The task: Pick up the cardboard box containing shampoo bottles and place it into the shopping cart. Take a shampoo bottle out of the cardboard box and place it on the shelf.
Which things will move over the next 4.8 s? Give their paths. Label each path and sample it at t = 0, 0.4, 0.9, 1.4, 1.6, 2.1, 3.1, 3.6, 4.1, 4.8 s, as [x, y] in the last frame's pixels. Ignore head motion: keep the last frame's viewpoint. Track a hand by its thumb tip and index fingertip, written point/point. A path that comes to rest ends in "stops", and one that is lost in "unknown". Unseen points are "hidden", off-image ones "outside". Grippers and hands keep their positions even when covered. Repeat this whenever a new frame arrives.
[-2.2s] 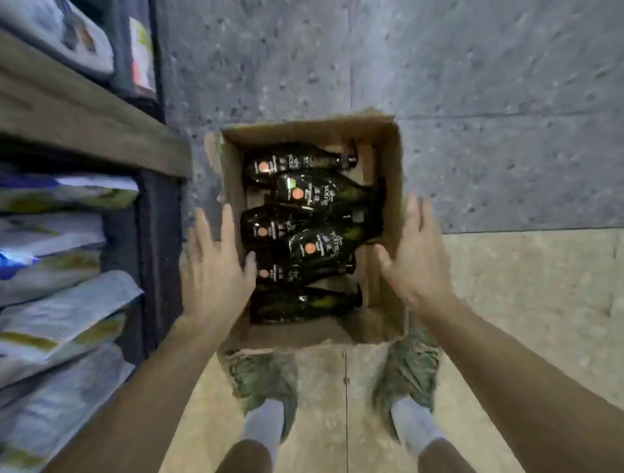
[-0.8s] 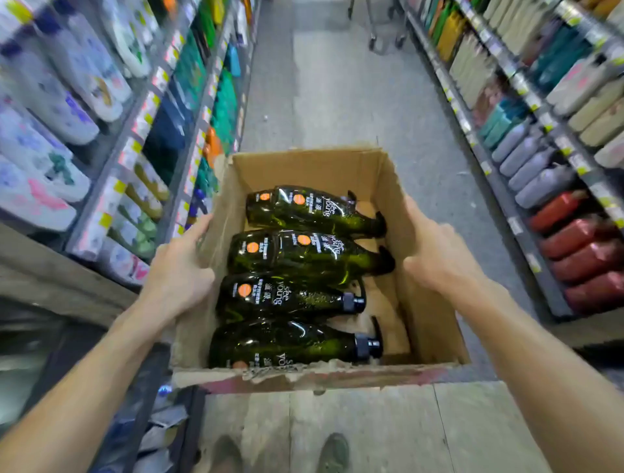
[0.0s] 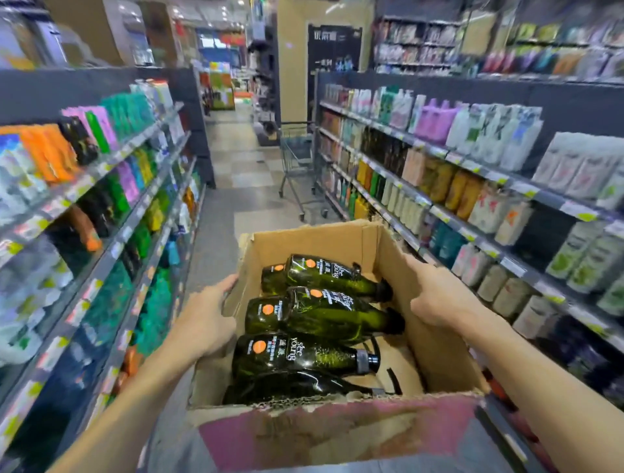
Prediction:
open cardboard box: [330, 341] [336, 225] [336, 168] [321, 144] [317, 140] [313, 134] [310, 139] [309, 163] [307, 173] [308, 176]
dark green pump shampoo bottle: [331, 277] [337, 207] [333, 158] [320, 136] [318, 134] [313, 130] [308, 134] [307, 157] [307, 166] [306, 168]
dark green pump shampoo bottle: [336, 312] [339, 216] [337, 160] [322, 137] [319, 135] [314, 128] [311, 132] [309, 155] [310, 164] [310, 172]
dark green pump shampoo bottle: [271, 313] [302, 217] [312, 162] [305, 138] [304, 136] [301, 131] [301, 136] [301, 158] [301, 168] [302, 168]
dark green pump shampoo bottle: [297, 355] [320, 233] [325, 170] [313, 145] [311, 142] [307, 136] [307, 142] [306, 166] [306, 177] [304, 178]
dark green pump shampoo bottle: [278, 277] [304, 203] [313, 154] [305, 132] [304, 130] [302, 126] [302, 129] [302, 150] [302, 158] [302, 156]
dark green pump shampoo bottle: [297, 388] [322, 239] [326, 172] [314, 147] [313, 144] [309, 137] [309, 145] [310, 170] [310, 181] [307, 182]
left hand: [234, 314]/[247, 270] [288, 216]/[289, 197] [303, 158]/[305, 147] [294, 139]/[296, 130] [293, 136]/[295, 128] [293, 130]/[293, 125] [297, 136]/[296, 130] [298, 159]/[296, 156] [300, 166]/[295, 167] [309, 164]/[307, 165]
right hand: [418, 301]/[401, 244] [386, 214]/[381, 184] [367, 161]/[363, 145] [345, 139]/[342, 126] [340, 136]/[337, 125] [330, 129]/[326, 121] [322, 138]/[319, 129] [319, 157]/[317, 152] [316, 168]/[318, 163] [310, 168]/[315, 176]

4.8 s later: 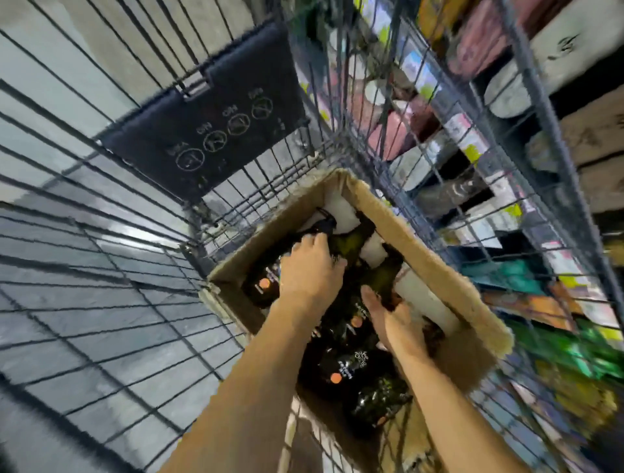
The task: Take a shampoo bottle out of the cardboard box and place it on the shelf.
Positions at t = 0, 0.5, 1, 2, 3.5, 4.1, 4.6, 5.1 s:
dark green pump shampoo bottle: [322, 261] [331, 269] [360, 279] hidden hidden hidden hidden hidden
dark green pump shampoo bottle: [366, 302] [363, 305] [435, 321] hidden hidden hidden hidden hidden
left hand: [343, 254]/[323, 233] [345, 284]/[323, 229] [378, 336]/[346, 242] unknown
right hand: [361, 280]/[391, 306] [354, 286]/[373, 310] [406, 337]/[464, 306] unknown

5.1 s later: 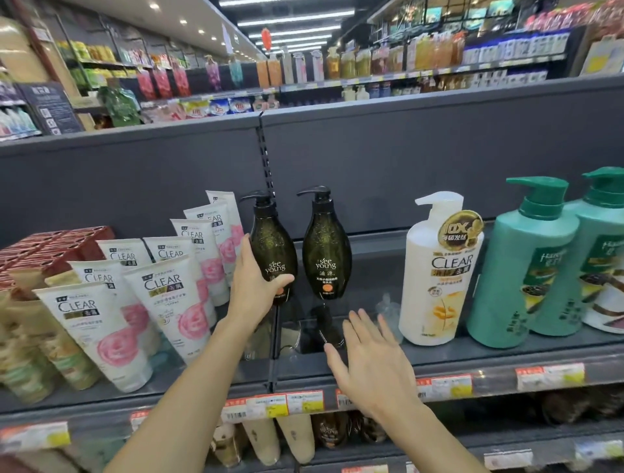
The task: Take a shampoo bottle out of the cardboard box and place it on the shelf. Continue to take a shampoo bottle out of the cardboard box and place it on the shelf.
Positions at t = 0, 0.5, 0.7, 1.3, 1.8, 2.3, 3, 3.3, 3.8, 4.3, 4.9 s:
dark green pump shampoo bottle: hidden hidden hidden outside outside outside outside outside outside outside [188, 362]
dark green pump shampoo bottle: hidden hidden hidden outside outside outside outside outside outside outside [309, 293]
left hand: [296, 276]/[252, 230] [294, 321]/[264, 274] [226, 432]/[197, 373] outside outside outside outside outside outside outside [234, 387]/[187, 281]
right hand: [329, 345]/[348, 329] [319, 350]/[335, 323] [223, 452]/[233, 385] outside outside outside outside outside outside outside [281, 303]/[323, 251]

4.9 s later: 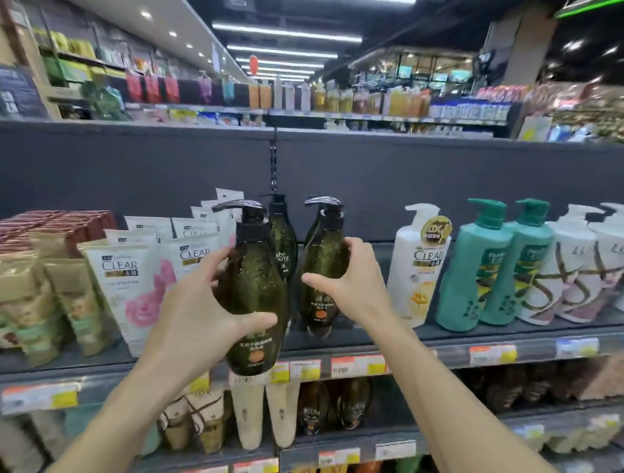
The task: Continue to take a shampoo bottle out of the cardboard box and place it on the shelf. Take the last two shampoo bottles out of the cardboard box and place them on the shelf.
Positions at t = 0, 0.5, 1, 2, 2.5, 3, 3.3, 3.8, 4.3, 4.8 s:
dark green pump shampoo bottle: [252, 295] [275, 268] [275, 269] [277, 264] [283, 254] stops
dark green pump shampoo bottle: [324, 268] [330, 263] [328, 255] stops
left hand: [278, 321]/[244, 242] [298, 287]/[273, 222] [300, 281]/[270, 224] [298, 289]/[262, 237] [246, 469]/[221, 415] outside outside outside outside outside
right hand: [301, 274]/[334, 239] [312, 267]/[341, 239] [332, 303]/[362, 273] [323, 328]/[352, 292] [327, 378]/[355, 334] outside outside outside outside outside

